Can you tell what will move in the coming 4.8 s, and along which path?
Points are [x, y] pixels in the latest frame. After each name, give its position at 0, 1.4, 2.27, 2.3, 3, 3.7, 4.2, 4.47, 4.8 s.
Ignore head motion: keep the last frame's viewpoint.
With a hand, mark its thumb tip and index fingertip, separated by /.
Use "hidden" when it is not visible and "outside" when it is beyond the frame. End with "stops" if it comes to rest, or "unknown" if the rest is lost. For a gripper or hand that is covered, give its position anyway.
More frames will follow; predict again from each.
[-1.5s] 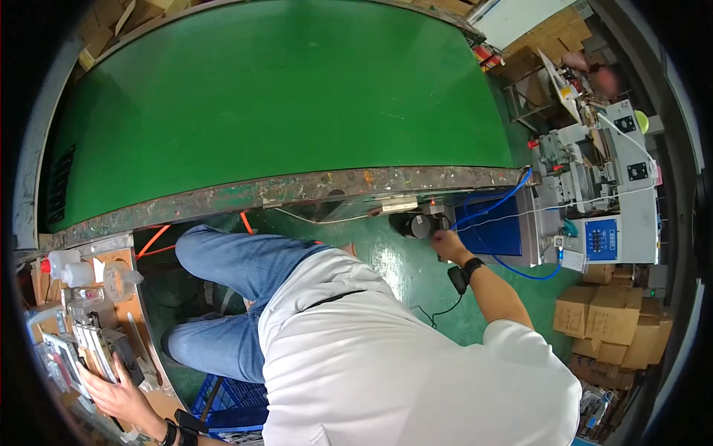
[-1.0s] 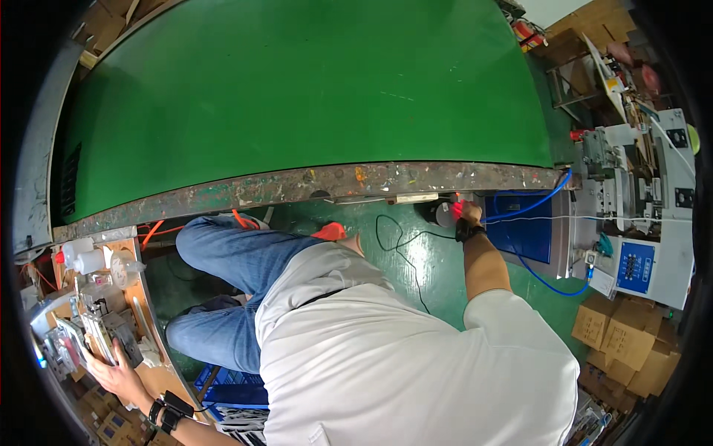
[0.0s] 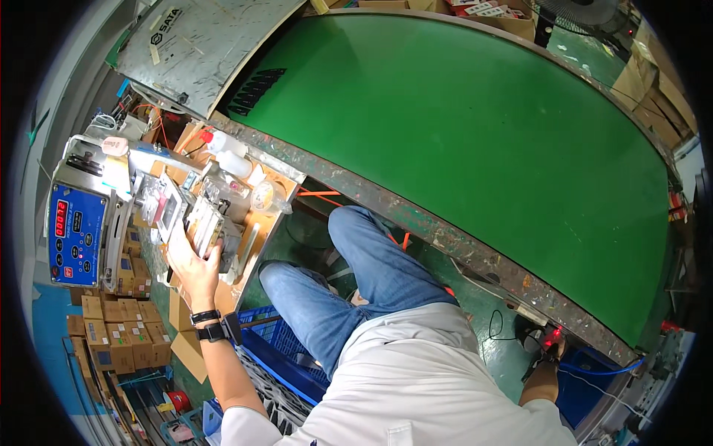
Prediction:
long black plastic part: hidden [189, 245] [189, 245] [189, 245] [189, 245] [190, 246] [274, 120] [292, 114] [271, 118]
long black plastic part: hidden [191, 412] [234, 407] [234, 407] [233, 407] [238, 409] [244, 417] stops
left hand: [214, 246]/[179, 224] [236, 344]/[218, 336] [243, 415]/[243, 418] [243, 416]/[243, 419] [238, 416]/[236, 418] [244, 417]/[243, 420] [247, 425]/[251, 429] [250, 421]/[251, 427] [247, 431]/[251, 436]
right hand: [558, 335]/[559, 332] [275, 233]/[272, 235] [215, 231]/[222, 226] [215, 229]/[222, 225] [210, 208]/[214, 207] [202, 226]/[192, 215] [301, 126]/[309, 117] [314, 121]/[325, 113] [284, 125]/[294, 116]

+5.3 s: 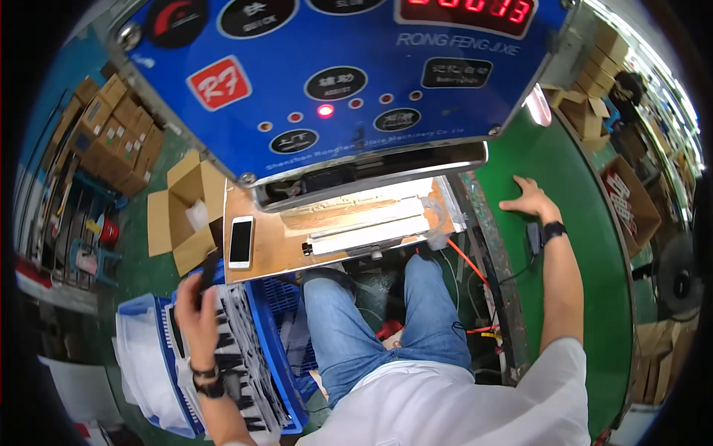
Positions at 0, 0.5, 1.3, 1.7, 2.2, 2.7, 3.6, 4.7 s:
long black plastic part: [206, 279] [345, 198] [343, 198] [343, 198] [352, 194] [509, 162] [487, 143] hidden
long black plastic part: hidden [175, 334] [180, 320] [176, 321] [241, 246] [351, 199] [398, 173] [499, 169]
long black plastic part: hidden hidden hidden hidden hidden hidden [189, 306] [356, 190]
left hand: [210, 290]/[200, 277] [350, 211]/[345, 187] [181, 331]/[181, 334] [167, 334]/[168, 335] [240, 260]/[230, 247] [339, 227]/[330, 206] [185, 320]/[182, 321] [337, 216]/[335, 194]
right hand: [503, 208]/[517, 177] [502, 207]/[515, 173] [537, 216]/[539, 200] [502, 210]/[499, 193] [402, 202]/[407, 182] [522, 181]/[526, 182] [522, 174]/[520, 163] [506, 182]/[509, 171]

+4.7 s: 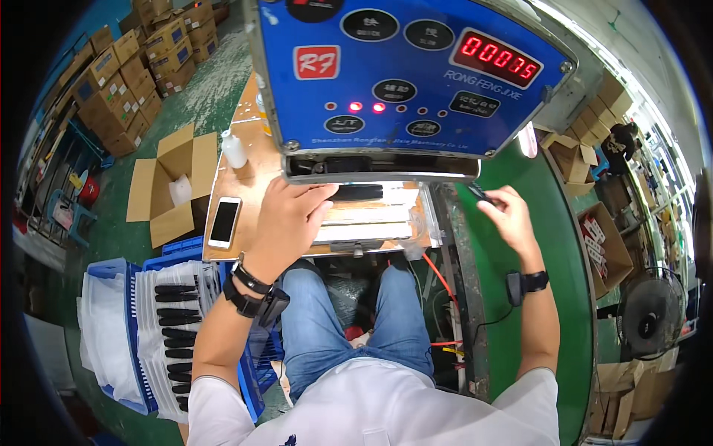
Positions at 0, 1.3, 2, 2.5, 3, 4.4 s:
long black plastic part: [479, 194] [469, 169] hidden hidden hidden hidden
long black plastic part: [340, 193] [358, 185] [369, 178] [491, 190] hidden hidden
long black plastic part: [175, 289] [173, 279] [296, 200] [334, 196] hidden [344, 184]
long black plastic part: [176, 298] [176, 298] [176, 298] [176, 298] hidden [238, 216]
left hand: [325, 210]/[327, 190] [174, 280]/[149, 272] [290, 216]/[297, 182] [362, 215]/[358, 180] [186, 270]/[164, 257] [251, 223]/[243, 197]
right hand: [484, 206]/[488, 196] [504, 204]/[503, 192] [412, 198]/[416, 178] [506, 214]/[508, 214] [486, 179]/[490, 181] [389, 197]/[392, 172]

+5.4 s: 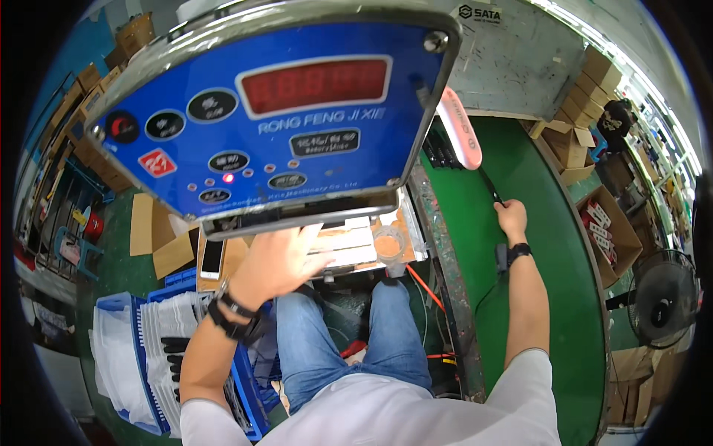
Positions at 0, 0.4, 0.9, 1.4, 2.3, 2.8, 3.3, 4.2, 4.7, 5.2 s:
long black plastic part: [320, 221] [306, 217] [306, 217] [306, 217] [312, 211] [399, 223] [510, 217] hidden hidden hidden
long black plastic part: [175, 341] [175, 341] [175, 341] [171, 332] [180, 320] [229, 259] [301, 225] [286, 228] stops
left hand: [323, 250]/[318, 221] [183, 308]/[161, 303] [194, 339]/[167, 335] [163, 331]/[154, 331] [184, 314]/[181, 303] [237, 262]/[224, 235] [315, 241]/[312, 210] [194, 356]/[166, 357] [197, 345]/[166, 338] [168, 339]/[152, 339]
right hand: [496, 203]/[504, 207] [485, 173]/[483, 166] [481, 176]/[483, 169] [392, 212]/[391, 197] [347, 225]/[350, 206] [438, 239]/[437, 222] [522, 241]/[524, 238] [477, 157]/[477, 152] [433, 193]/[430, 181] [362, 220]/[361, 202]

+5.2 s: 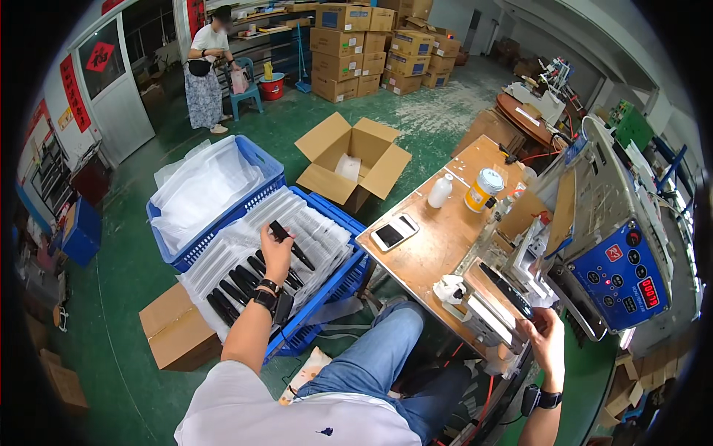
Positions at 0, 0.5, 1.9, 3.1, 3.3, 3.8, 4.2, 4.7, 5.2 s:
long black plastic part: [507, 291] [514, 292] [580, 366] hidden hidden hidden hidden hidden hidden
long black plastic part: [291, 244] [389, 231] hidden [506, 289] [506, 289] [506, 289] [514, 295] [568, 357] [559, 351]
long black plastic part: [286, 263] [286, 263] [286, 263] [286, 263] [288, 261] [295, 246] [411, 243] [505, 292] [499, 284]
left hand: [290, 236]/[275, 219] [389, 239]/[383, 221] [488, 307]/[497, 291] [296, 276]/[279, 244] [295, 263]/[283, 236] [299, 227]/[300, 221] [410, 257]/[413, 237] [504, 306]/[517, 290] [355, 259]/[356, 234]
right hand: [526, 324]/[534, 314] [528, 321]/[536, 310] [568, 382]/[570, 389] [548, 384]/[559, 374] [549, 378]/[558, 368] [537, 336]/[545, 323] [517, 319]/[526, 303] [556, 374]/[561, 372] [546, 362]/[553, 366]

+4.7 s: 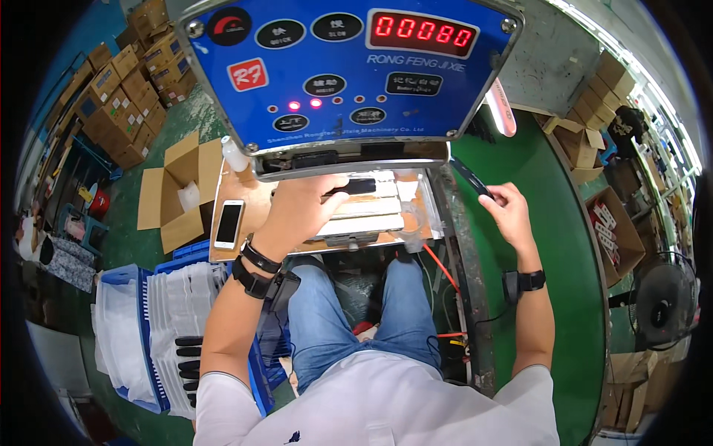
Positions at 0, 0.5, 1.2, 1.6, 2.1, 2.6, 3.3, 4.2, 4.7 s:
long black plastic part: [474, 181] [472, 173] hidden hidden hidden [458, 155] stops
long black plastic part: [336, 187] [328, 185] [328, 185] [345, 184] [339, 190] [512, 203] [484, 170] [474, 159] [468, 152]
long black plastic part: [189, 341] [189, 341] [189, 341] [188, 333] [201, 300] [232, 281] [212, 290] [366, 183] [372, 167]
left hand: [342, 202]/[341, 177] [213, 283]/[193, 267] [210, 339]/[179, 332] [184, 326]/[170, 327] [188, 293]/[187, 286] [206, 282]/[220, 271] [206, 287]/[210, 278] [340, 221]/[332, 191] [223, 346]/[191, 339]
right hand: [483, 200]/[487, 194] [471, 190]/[482, 188] [443, 169]/[444, 161] [395, 191]/[395, 176] [392, 195]/[389, 175] [522, 223]/[526, 216] [489, 191]/[496, 190] [486, 213]/[500, 189] [495, 215]/[505, 188]

